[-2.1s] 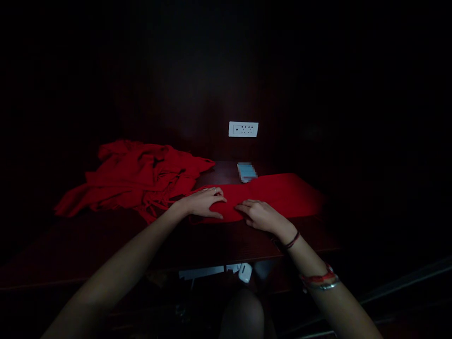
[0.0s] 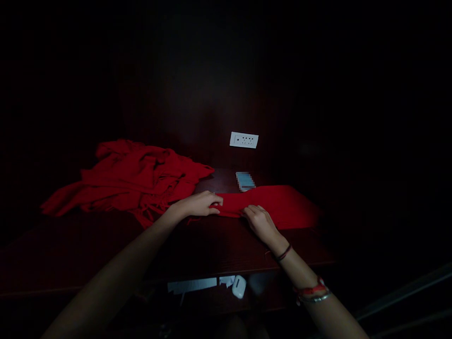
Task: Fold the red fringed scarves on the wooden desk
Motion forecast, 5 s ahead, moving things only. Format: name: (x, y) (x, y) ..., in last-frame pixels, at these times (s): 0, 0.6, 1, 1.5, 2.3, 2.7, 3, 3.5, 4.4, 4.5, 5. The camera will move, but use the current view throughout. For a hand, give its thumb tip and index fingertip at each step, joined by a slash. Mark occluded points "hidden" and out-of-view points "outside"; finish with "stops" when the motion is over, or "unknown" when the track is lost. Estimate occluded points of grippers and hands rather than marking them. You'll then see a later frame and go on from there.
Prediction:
long flat red fringed scarf: (254, 203) (250, 205) (247, 206) (246, 208) (245, 209) (246, 207) (246, 207) (246, 207) (262, 209) (263, 209) (289, 208)
left hand: (219, 212)/(217, 211) (220, 208)/(216, 213) (222, 217)/(221, 217) (215, 205)/(218, 198) (215, 200)/(218, 191) (221, 207)/(222, 198) (220, 207)/(217, 197) (220, 207)/(215, 196) (207, 197)/(207, 193) (206, 196)/(206, 196) (220, 178)/(222, 175)
right hand: (244, 214)/(243, 215) (238, 216)/(239, 219) (237, 220)/(233, 217) (238, 230)/(226, 224) (237, 232)/(225, 227) (235, 233)/(226, 228) (225, 209)/(224, 196) (239, 202)/(237, 191) (233, 227)/(225, 225) (230, 225)/(222, 223) (238, 199)/(232, 197)

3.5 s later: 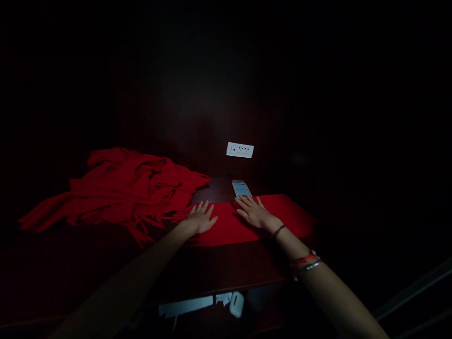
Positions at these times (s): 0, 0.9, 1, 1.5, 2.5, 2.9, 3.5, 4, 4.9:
long flat red fringed scarf: (247, 221) (262, 220) (262, 219) (282, 217) (288, 217) (291, 216) (265, 220) (247, 178) (218, 222)
left hand: (218, 217)/(213, 206) (204, 207)/(205, 203) (204, 206)/(203, 206) (218, 187)/(220, 185) (263, 211)/(249, 196) unknown
right hand: (237, 212)/(235, 201) (232, 238)/(224, 236) (230, 236)/(222, 234) (238, 209)/(232, 207) (293, 216)/(293, 213) (269, 238)/(268, 214) (247, 223)/(241, 207) (263, 172)/(266, 168) (241, 231)/(248, 213)

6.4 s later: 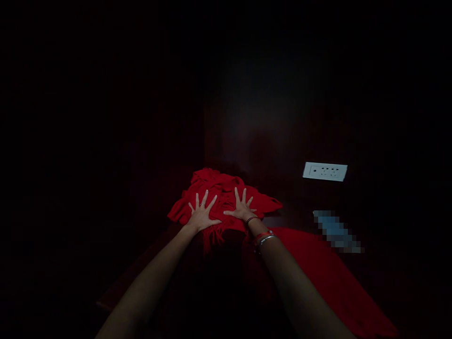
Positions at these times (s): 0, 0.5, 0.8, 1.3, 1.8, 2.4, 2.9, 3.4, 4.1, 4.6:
long flat red fringed scarf: (311, 273) (311, 273) (311, 273) (311, 273) (311, 273) (311, 273) (304, 280) (315, 276) (306, 271) (313, 274)
crumpled heap of red scarves: (220, 200) (223, 189) (223, 191) (224, 200) stops
left hand: (221, 223)/(216, 197) (224, 206)/(220, 187) (223, 207)/(220, 190) (221, 221)/(222, 205) (250, 240)/(253, 221) (249, 241)/(253, 223) (250, 241)/(255, 223) (298, 249)/(288, 232) (267, 221)/(265, 210) (279, 236)/(275, 216)
right hand: (224, 213)/(236, 188) (227, 200)/(237, 181) (228, 205)/(238, 187) (241, 216)/(242, 197) (274, 264)/(273, 242) (285, 265)/(277, 251) (297, 247)/(291, 242) (356, 236)/(350, 228) (373, 241)/(366, 234) (356, 265)/(353, 247)

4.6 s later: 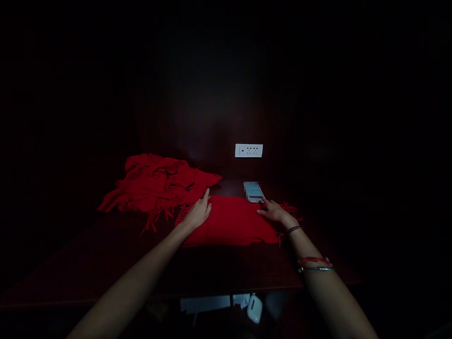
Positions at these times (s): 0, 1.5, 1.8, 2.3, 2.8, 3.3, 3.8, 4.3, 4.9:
long flat red fringed scarf: (227, 221) (179, 232) stops
left hand: (210, 203)/(208, 189) (217, 219)/(214, 208) (215, 219)/(213, 208) (214, 219)/(212, 209) (235, 223)/(233, 212) (232, 225)/(231, 213) (231, 224)/(230, 212) unknown
right hand: (259, 209)/(261, 200) (279, 215)/(270, 208) (254, 213)/(247, 204) (297, 215)/(291, 208) (266, 222)/(267, 212) (278, 209)/(277, 209) (292, 198)/(286, 192) (268, 214)/(267, 206) (258, 224)/(257, 213)

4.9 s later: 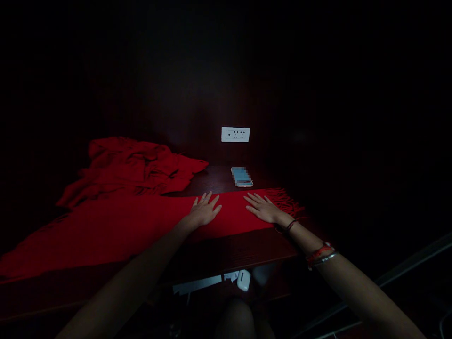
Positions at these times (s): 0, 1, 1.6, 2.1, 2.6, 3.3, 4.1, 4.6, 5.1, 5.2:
right hand: (247, 207)/(245, 197) (208, 225)/(211, 210) (246, 201)/(245, 189) (251, 200)/(250, 192) (214, 202)/(213, 189) unknown

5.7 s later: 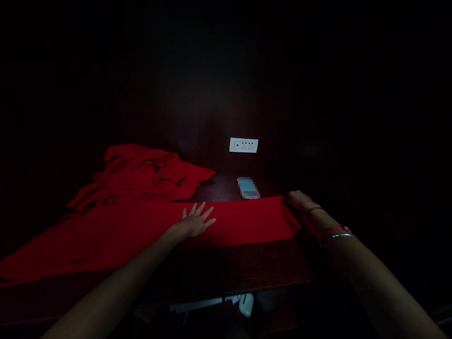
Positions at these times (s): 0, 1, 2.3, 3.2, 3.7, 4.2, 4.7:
long flat red fringed scarf: (168, 229) (159, 225) (165, 220) (169, 224) (186, 215) (185, 218) (187, 214)
right hand: (285, 202)/(287, 202) (238, 227)/(237, 238) (257, 225)/(261, 220) (253, 202)/(256, 194) (260, 200)/(259, 199) (257, 203)/(257, 200) (257, 202)/(255, 197)

